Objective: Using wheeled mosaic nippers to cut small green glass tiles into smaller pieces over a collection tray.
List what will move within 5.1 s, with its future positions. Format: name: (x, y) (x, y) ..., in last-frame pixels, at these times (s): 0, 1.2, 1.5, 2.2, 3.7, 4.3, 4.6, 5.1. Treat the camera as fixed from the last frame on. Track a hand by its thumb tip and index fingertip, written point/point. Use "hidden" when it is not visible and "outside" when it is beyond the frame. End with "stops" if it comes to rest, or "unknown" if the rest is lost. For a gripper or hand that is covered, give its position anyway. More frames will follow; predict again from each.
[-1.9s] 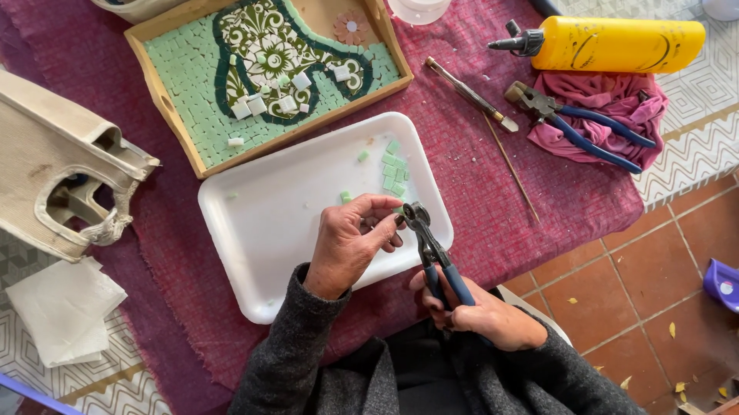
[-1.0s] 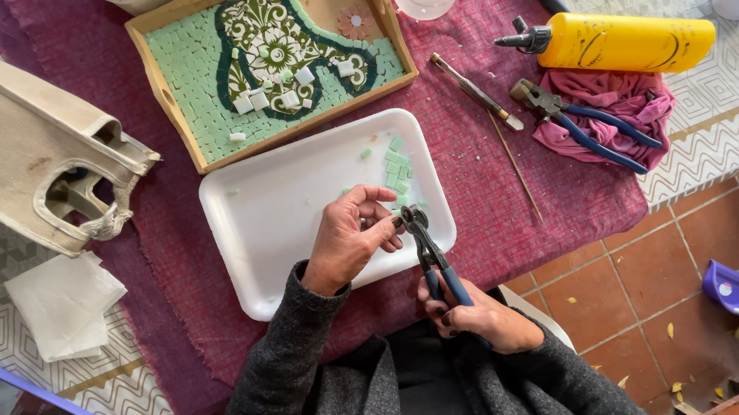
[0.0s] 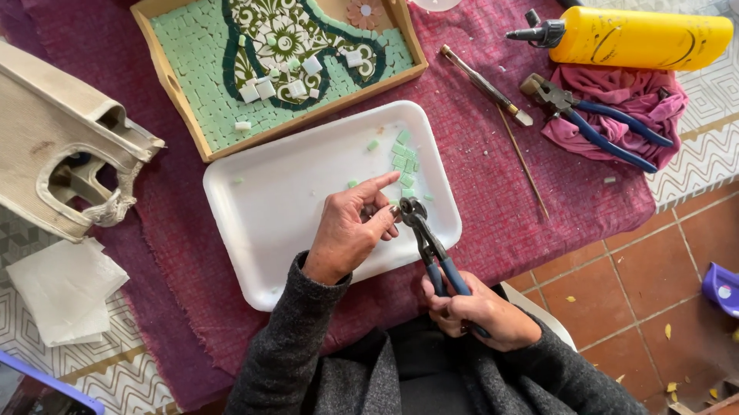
wheeled mosaic nippers with blue handles: (432, 249) (637, 156) (649, 169) (542, 176) (442, 263) (449, 264) stops
small green glass tile: (395, 207) (383, 190) (518, 233) (448, 180) (409, 227) (415, 225) stops
left hand: (393, 214)/(399, 176) (383, 207)/(382, 186) (516, 247)/(525, 231) (448, 189)/(448, 176) (407, 234)/(404, 230) (414, 233)/(408, 226) stops
right hand: (445, 313)/(439, 302) (599, 186)/(627, 189) (604, 199)/(630, 196) (488, 213)/(514, 205) (475, 331)/(423, 297) (478, 337)/(427, 307) (477, 333)/(421, 301) (464, 318)/(431, 304)

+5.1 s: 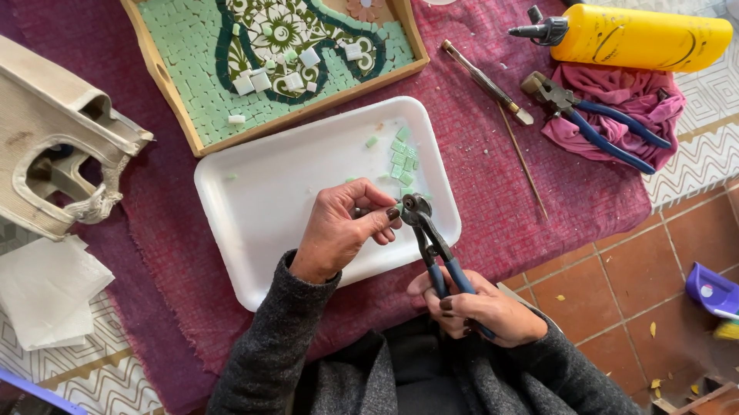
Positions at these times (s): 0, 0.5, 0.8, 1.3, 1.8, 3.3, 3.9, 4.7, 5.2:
wheeled mosaic nippers with blue handles: (435, 248) (444, 244) (436, 247) (430, 254) (429, 254) (430, 256) (430, 257) (450, 242) (443, 244)
small green glass tile: (398, 207) (389, 199) (394, 205) (395, 211) (395, 213) (395, 216) (394, 216) (383, 196) (394, 201)
left hand: (394, 217)/(394, 211) (383, 207)/(394, 194) (389, 215)/(384, 202) (389, 222)/(383, 213) (390, 222)/(383, 214) (389, 226)/(387, 215) (387, 224)/(387, 216) (380, 207)/(385, 193) (393, 213)/(391, 202)
right hand: (448, 305)/(415, 293) (464, 310)/(423, 284) (459, 311)/(417, 284) (459, 321)/(408, 284) (458, 322)/(405, 286) (469, 326)/(405, 280) (462, 323)/(405, 286) (475, 312)/(422, 275) (469, 313)/(419, 277)

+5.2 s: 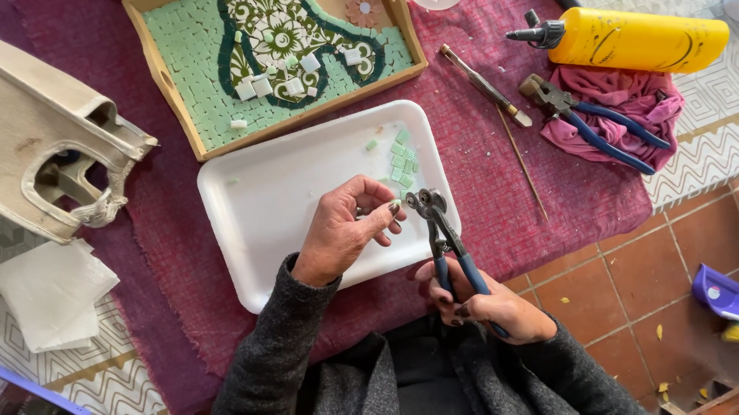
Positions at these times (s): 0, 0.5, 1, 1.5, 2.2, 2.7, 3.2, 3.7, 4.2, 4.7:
wheeled mosaic nippers with blue handles: (445, 246) (435, 251) (435, 250) (433, 251) (435, 251) (434, 255) (434, 256) (435, 253) (435, 257) (442, 246)
small green glass tile: (395, 203) (401, 208) stops
left hand: (394, 215)/(392, 204) (397, 216)/(394, 207) (397, 217)/(395, 211) (394, 219)/(394, 213) (395, 218)/(394, 212) (395, 218)/(395, 213) (392, 220)/(394, 214) (393, 219)/(393, 215) (391, 221)/(391, 219) (392, 218)/(405, 189)
right hand: (471, 314)/(421, 278) (465, 321)/(411, 281) (464, 320)/(414, 285) (459, 318)/(418, 286) (462, 319)/(420, 296) (465, 324)/(408, 284) (457, 322)/(412, 291) (466, 320)/(412, 288) (468, 324)/(413, 282) (470, 315)/(418, 277)

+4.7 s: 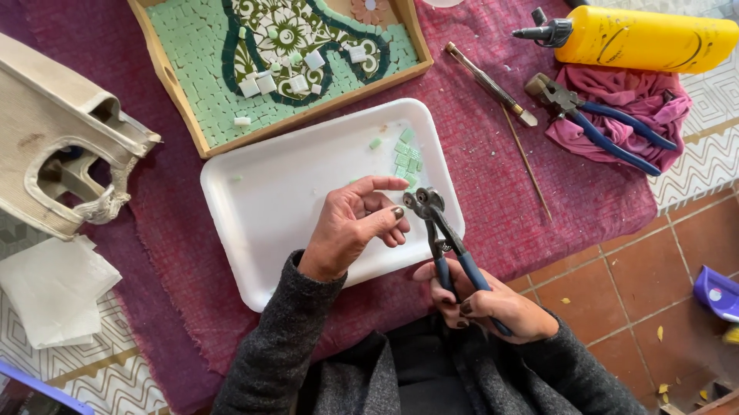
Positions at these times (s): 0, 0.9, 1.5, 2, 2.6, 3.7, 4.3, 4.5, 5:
left hand: (395, 216)/(408, 187) (399, 217)/(405, 205) (398, 220)/(402, 213) (397, 220)/(401, 212) (396, 221)/(401, 212) (395, 221)/(401, 213) (395, 221)/(401, 213) (396, 222)/(401, 213) (397, 217)/(406, 184)

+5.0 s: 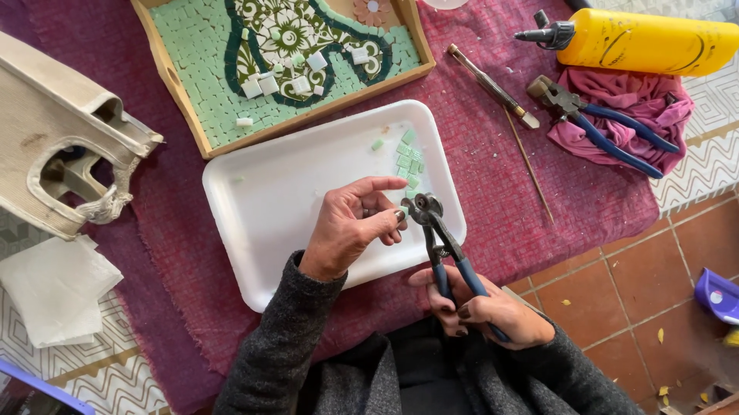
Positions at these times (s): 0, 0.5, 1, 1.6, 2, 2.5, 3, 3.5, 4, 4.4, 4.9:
left hand: (397, 219)/(407, 186) (390, 217)/(392, 201) (397, 223)/(397, 216) (396, 222)/(395, 218) (391, 216)/(395, 206) (396, 216)/(405, 192) (393, 217)/(404, 200) (400, 221)/(406, 189) (393, 215)/(398, 204) (399, 214)/(403, 204) (396, 216)/(397, 209)

